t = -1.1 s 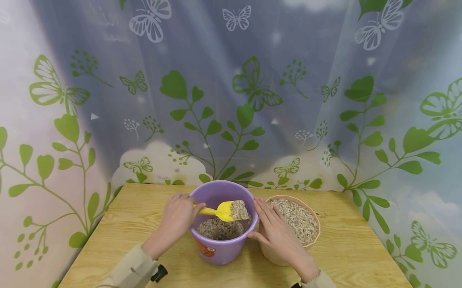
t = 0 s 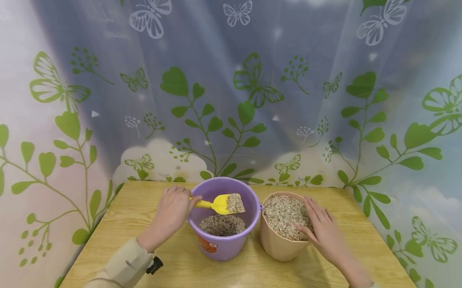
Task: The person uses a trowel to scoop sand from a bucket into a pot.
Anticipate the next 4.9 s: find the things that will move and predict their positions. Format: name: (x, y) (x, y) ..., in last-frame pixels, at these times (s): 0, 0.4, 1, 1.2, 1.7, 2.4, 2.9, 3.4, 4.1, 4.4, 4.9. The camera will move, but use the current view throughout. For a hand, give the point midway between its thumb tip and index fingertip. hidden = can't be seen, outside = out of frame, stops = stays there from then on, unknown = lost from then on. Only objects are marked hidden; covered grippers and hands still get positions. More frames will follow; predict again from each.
yellow plastic trowel: (220, 204) (228, 199) (270, 195) (280, 200) (291, 205) (286, 195) (271, 189) (269, 185) (238, 184) (219, 192) (220, 209)
left hand: (198, 198) (204, 192) (245, 186) (257, 189) (273, 191) (268, 181) (256, 172) (251, 170) (216, 173) (200, 181) (207, 195)
right hand: (295, 209) (308, 216) (308, 217) (308, 217) (309, 217) (308, 216) (308, 216) (308, 217) (272, 204) (254, 204) (250, 206)

